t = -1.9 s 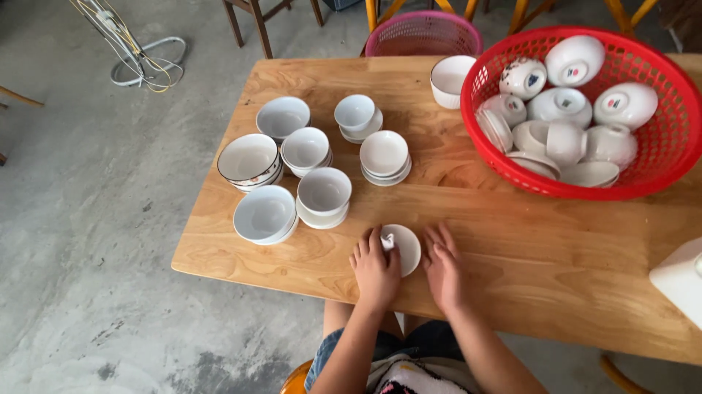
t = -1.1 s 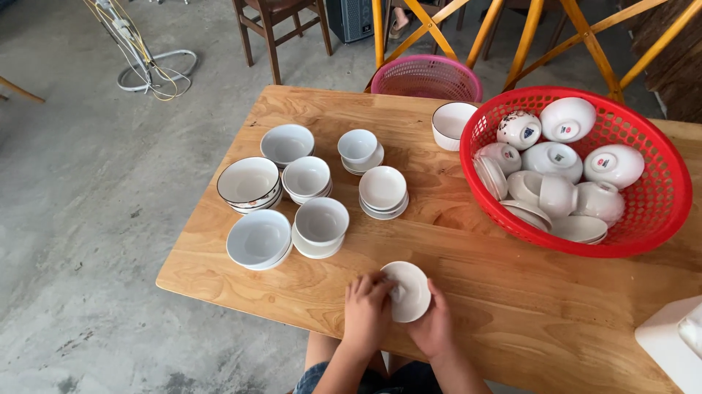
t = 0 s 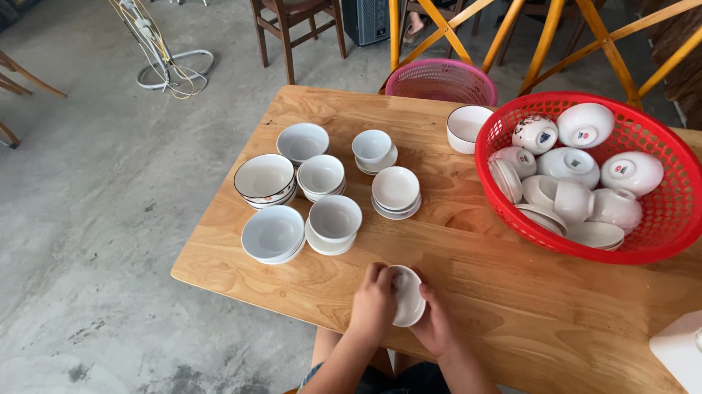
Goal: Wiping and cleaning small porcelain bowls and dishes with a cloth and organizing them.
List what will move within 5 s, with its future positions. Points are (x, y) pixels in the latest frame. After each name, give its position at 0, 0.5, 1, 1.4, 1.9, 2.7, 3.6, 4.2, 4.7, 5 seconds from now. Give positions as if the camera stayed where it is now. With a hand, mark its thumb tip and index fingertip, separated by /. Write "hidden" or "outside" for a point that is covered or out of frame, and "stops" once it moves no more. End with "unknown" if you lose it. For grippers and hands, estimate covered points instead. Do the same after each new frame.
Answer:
white wiping cloth: (399, 285) (410, 293) (422, 301) (432, 308) (388, 300) (387, 314) (357, 289) (395, 320) (347, 281) (346, 273)
small cream-white dish: (405, 297) (405, 293) (408, 295) (401, 292) (417, 293) (414, 310) (399, 318) (415, 327) (540, 233) (575, 196)
left hand: (393, 289)/(397, 277) (396, 301)/(393, 291) (401, 313)/(397, 302) (426, 312)/(422, 296) (387, 309)/(384, 292) (392, 310)/(391, 306) (377, 295)/(379, 286) (398, 318)/(404, 298) (350, 280)/(347, 270) (343, 269)/(340, 260)
right hand: (425, 283)/(409, 269) (424, 279)/(414, 266) (435, 281)/(417, 271) (441, 278)/(417, 271) (451, 278)/(416, 273) (426, 326)/(421, 316) (402, 352)/(418, 297) (431, 350)/(435, 332) (546, 261)/(550, 245) (603, 210)/(606, 198)

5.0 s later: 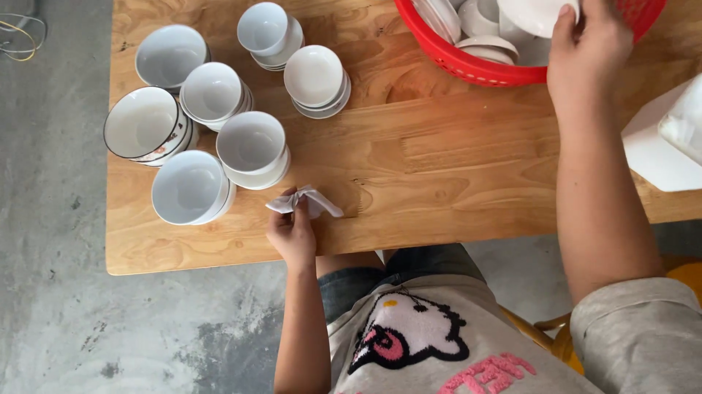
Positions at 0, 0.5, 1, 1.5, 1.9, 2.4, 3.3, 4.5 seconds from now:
white wiping cloth: (305, 201) (307, 201) (313, 201) (319, 199) (318, 199) (315, 190) (358, 194) (412, 239)
small cream-white dish: (537, 11) (490, 30) (485, 47) stops
small cream-white dish: (314, 76) (314, 76) (314, 76) (314, 76) (319, 91) (345, 189) (408, 201) (392, 209)
left hand: (299, 199)/(293, 190) (302, 197)/(298, 189) (307, 198)/(303, 189) (314, 196)/(310, 187) (313, 195)/(308, 186) (326, 197)/(324, 186) (370, 203)/(378, 200) (412, 243)/(409, 221)
right hand: (574, 20)/outside (529, 38)/(529, 18) (520, 42)/(520, 55) (364, 112)/(352, 84) (340, 111)/(336, 106) (362, 202)/(361, 196) (440, 219)/(425, 202) (443, 204)/(400, 204)

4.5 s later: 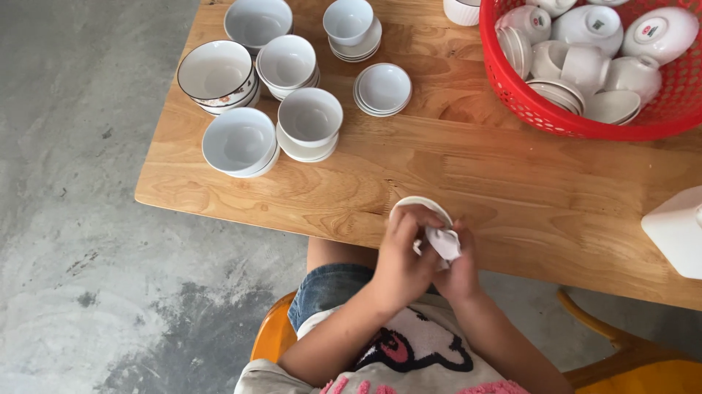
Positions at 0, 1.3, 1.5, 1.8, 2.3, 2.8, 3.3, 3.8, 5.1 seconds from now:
white wiping cloth: (441, 243) (411, 215) (425, 221) (417, 226) (406, 223) (385, 207) (414, 229) (383, 217) (393, 223)
small cream-white dish: (421, 214) (464, 221) (467, 226) (428, 242) (429, 235) (409, 235) (415, 270) (573, 123) hidden
left hand: (439, 248)/(443, 225) (399, 217)/(415, 210) (411, 222)/(429, 215) (423, 232)/(434, 229) (409, 228)/(405, 225) (392, 217)/(394, 209) (403, 246)/(408, 234) (375, 220)/(373, 211) (381, 234)/(383, 221)
right hand: (470, 223)/(426, 213) (517, 223)/(476, 188) (520, 235)/(478, 192) (476, 254)/(448, 203) (448, 240)/(453, 211) (414, 252)/(433, 207) (432, 257)/(427, 234) (570, 143)/(576, 130) (489, 53)/(498, 30)

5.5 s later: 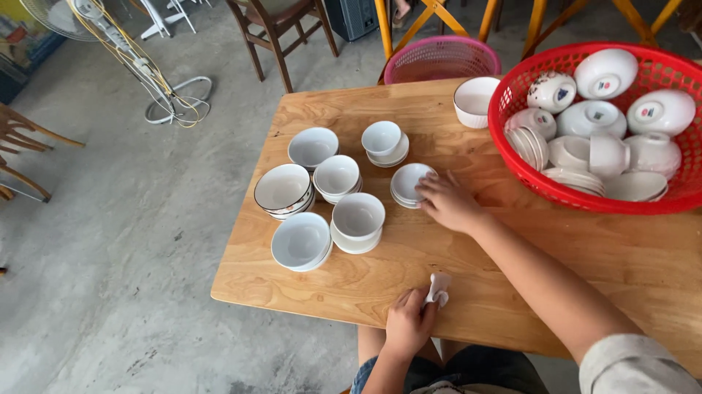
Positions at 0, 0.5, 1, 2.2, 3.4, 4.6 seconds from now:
white wiping cloth: (439, 289) (429, 284) (397, 267) (431, 226) (472, 239) (473, 223)
small bluish-white dish: (412, 182) (425, 195) (442, 229) (458, 243) (476, 231) (500, 232)
left hand: (430, 301)/(428, 291) (424, 290)/(419, 281) (396, 266)/(400, 262) (440, 237)/(436, 224) (488, 263)/(469, 232) (482, 245)/(457, 213)
right hand: (421, 203)/(418, 188) (432, 213)/(437, 205) (445, 229)/(447, 227) (482, 234)/(463, 225) (506, 223)/(467, 221) (521, 221)/(477, 209)

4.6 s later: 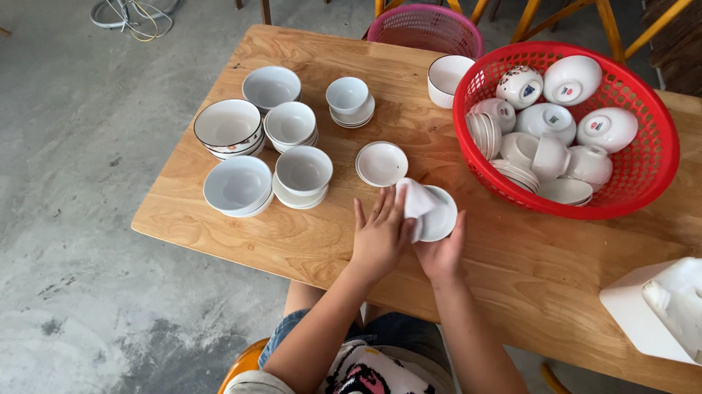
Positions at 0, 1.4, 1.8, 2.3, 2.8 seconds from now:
white wiping cloth: (417, 204) (377, 240) (354, 214) (362, 246) (362, 237)
small bluish-white dish: (433, 213) (383, 268) (383, 223) (384, 257) (383, 260)
left hand: (420, 227)/(404, 190) (369, 237)/(363, 236) (357, 221)/(356, 226) (372, 247)/(360, 256) (372, 246)/(358, 261)
right hand: (463, 211)/(428, 193) (400, 247)/(390, 244) (389, 246)/(382, 226) (395, 255)/(385, 239) (398, 239)/(387, 233)

